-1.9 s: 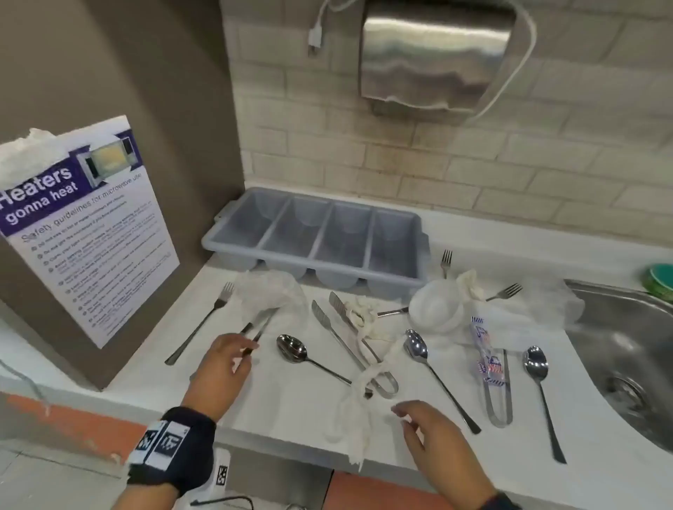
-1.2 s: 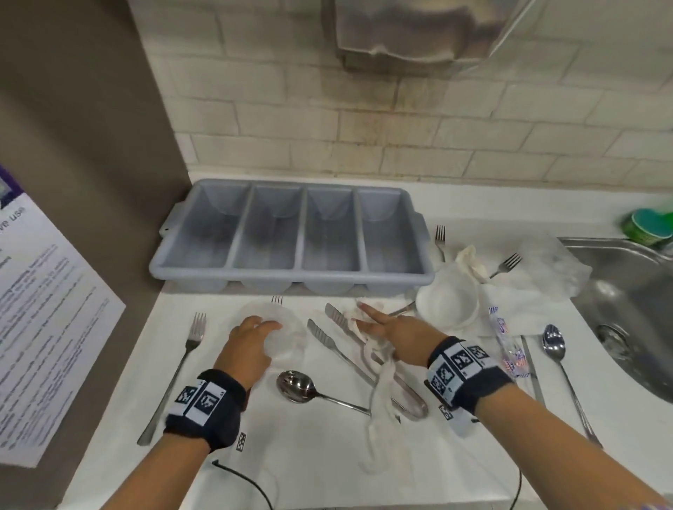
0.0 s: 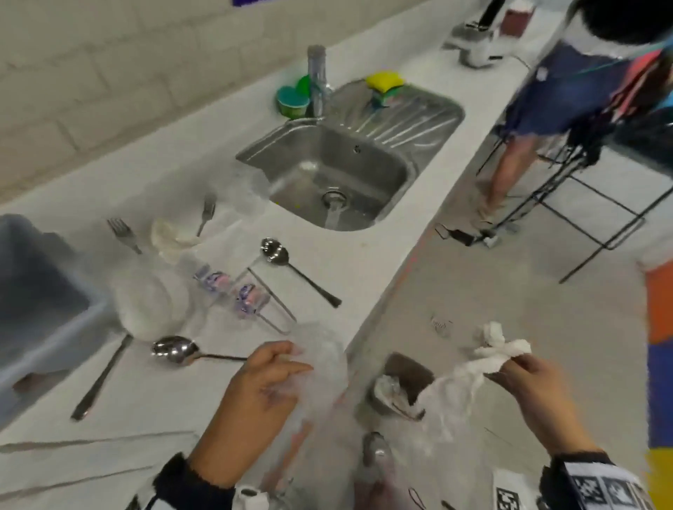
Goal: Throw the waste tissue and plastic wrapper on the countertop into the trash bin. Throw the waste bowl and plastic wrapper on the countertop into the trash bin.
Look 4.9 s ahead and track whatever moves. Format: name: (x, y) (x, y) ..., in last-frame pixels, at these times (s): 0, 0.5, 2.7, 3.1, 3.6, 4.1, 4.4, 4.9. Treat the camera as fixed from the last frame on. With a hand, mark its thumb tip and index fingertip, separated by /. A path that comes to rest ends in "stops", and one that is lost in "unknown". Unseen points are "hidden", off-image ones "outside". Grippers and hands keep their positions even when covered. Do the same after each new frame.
crumpled clear plastic wrapper: (313, 366) (447, 357) hidden hidden hidden hidden hidden hidden
long twisted white tissue: (468, 376) (507, 393) hidden hidden hidden hidden hidden hidden
blue and red printed wrapper: (231, 290) (231, 290) (231, 290) (223, 286) (232, 183) (246, 213) (274, 178) (277, 181)
white disposable bowl: (149, 300) (149, 300) (149, 300) (149, 300) (154, 297) (187, 262) (229, 250) (240, 263)
clear plastic bag: (238, 187) (238, 187) (238, 187) (238, 187) (238, 187) (267, 180) (260, 158) (263, 162)
left hand: (304, 398)/(327, 386) (423, 360)/(438, 353) unknown
right hand: (484, 353)/(479, 348) (533, 396)/(528, 388) unknown

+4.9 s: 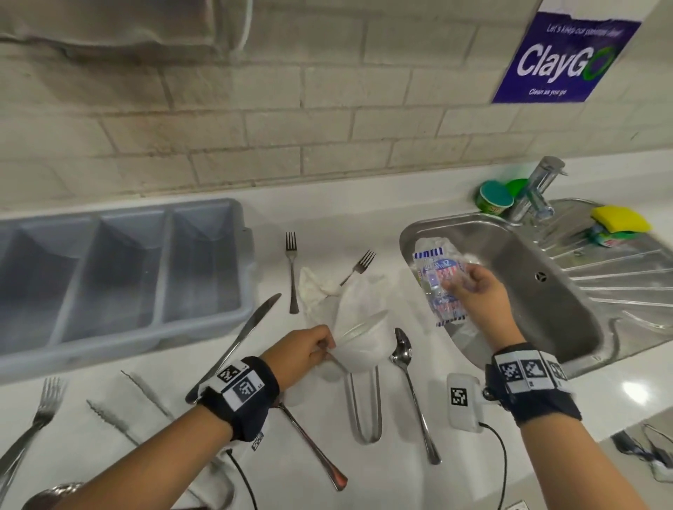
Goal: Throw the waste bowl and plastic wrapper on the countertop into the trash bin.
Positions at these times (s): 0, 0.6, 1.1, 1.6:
blue and red printed wrapper: (442, 283) (383, 261) (331, 242) outside
white disposable bowl: (361, 341) (216, 260) (208, 251) (501, 427)
clear plastic bag: (440, 259) (375, 242) (317, 227) outside
crumpled off-white tissue: (319, 293) (270, 314) (305, 292) outside
left hand: (331, 351)/(333, 351) (207, 321)/(207, 298) (186, 314)/(181, 298) (485, 506)/(477, 485)
right hand: (444, 281)/(449, 271) (288, 325)/(285, 297) (343, 258)/(329, 250) outside

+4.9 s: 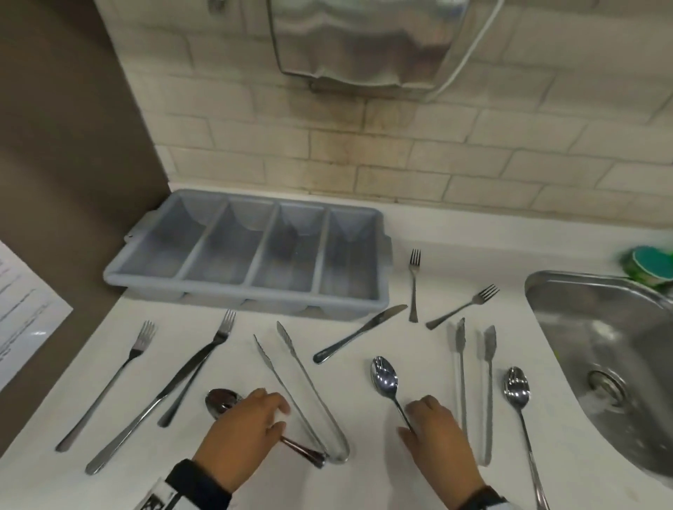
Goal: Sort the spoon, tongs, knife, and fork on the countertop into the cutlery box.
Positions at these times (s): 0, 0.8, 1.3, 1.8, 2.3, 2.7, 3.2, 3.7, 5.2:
round metal spoon: (258, 426) (229, 408) (312, 244) (348, 260) stops
metal spoon: (396, 403) (363, 303) (347, 257) stops
metal tongs: (475, 389) (475, 389) (475, 389) (476, 381) (453, 312) (316, 242) (291, 252) (283, 250) (283, 250)
metal tongs: (304, 394) (304, 394) (304, 394) (304, 394) (303, 392) (256, 424) (174, 332) (288, 248) (279, 249)
table knife: (361, 332) (361, 332) (361, 332) (361, 332) (361, 332) (361, 332) (357, 331) (354, 330) (243, 236)
left hand: (288, 416)/(296, 407) (232, 445)/(228, 424) (290, 276)/(307, 248) (348, 279)/(347, 279) (334, 391)/(294, 362) (276, 430)/(240, 366) (190, 345)/(193, 287) (297, 251)/(302, 236) (140, 418)/(135, 423)

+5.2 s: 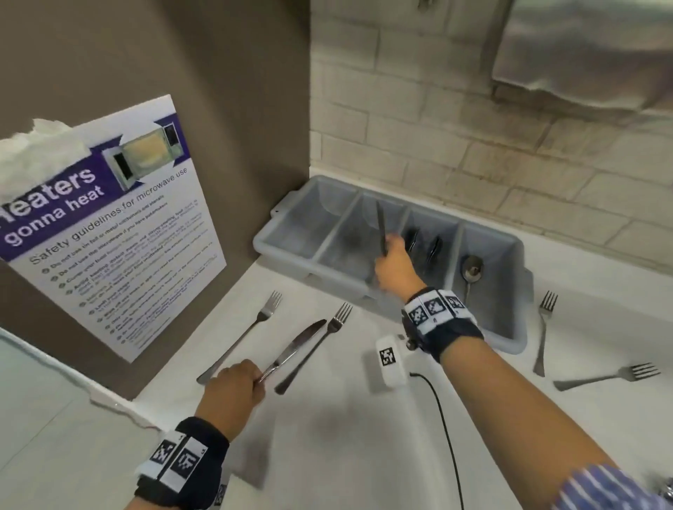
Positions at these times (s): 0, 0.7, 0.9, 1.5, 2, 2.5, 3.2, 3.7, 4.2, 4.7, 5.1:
table knife: (383, 237) (363, 252) stops
table knife: (278, 363) (323, 223) (358, 236) (362, 252) stops
metal fork: (314, 348) (314, 348) (314, 348) (314, 348) (312, 342) (311, 202) (317, 236) stops
metal fork: (242, 335) (242, 335) (242, 335) (242, 335) (242, 334) (221, 343) (286, 217) (317, 235) stops
left hand: (262, 378)/(257, 381) (301, 250)/(316, 227) (339, 250)/(353, 241) (311, 258)/(324, 251) (220, 359)/(216, 360) (195, 374)/(209, 366) (269, 238)/(276, 225) (303, 243)/(308, 240) (484, 297)/(506, 284) (599, 389)/(596, 374) (589, 388)/(574, 383)
right hand: (365, 255)/(365, 256) (339, 269)/(340, 261) (317, 340)/(311, 326) (323, 350)/(335, 367) (310, 335)/(319, 344) (304, 197)/(298, 204) (316, 242)/(324, 235) (489, 366)/(490, 356) outside outside outside

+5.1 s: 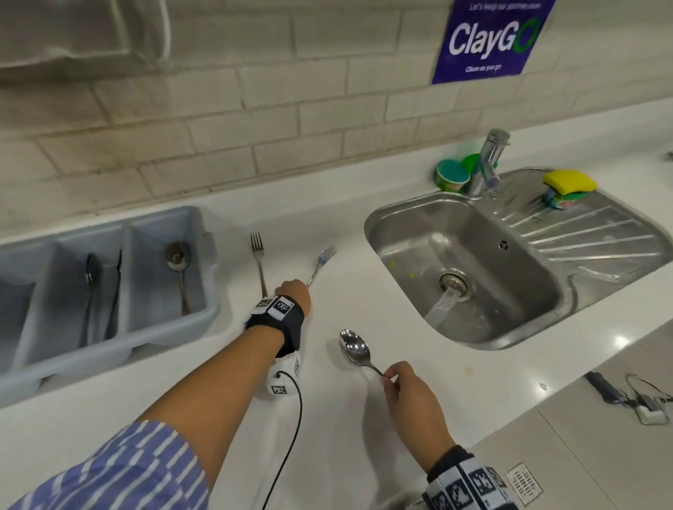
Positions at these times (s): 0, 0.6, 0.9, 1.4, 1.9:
metal spoon: (374, 368) (170, 394) (55, 411) outside outside
metal fork: (314, 273) outside outside outside outside
left hand: (299, 292)/(296, 293) outside outside outside outside
right hand: (385, 376)/(388, 379) (265, 374)/(267, 377) (208, 382)/(206, 387) (152, 294)/(146, 283) (158, 295)/(153, 291)

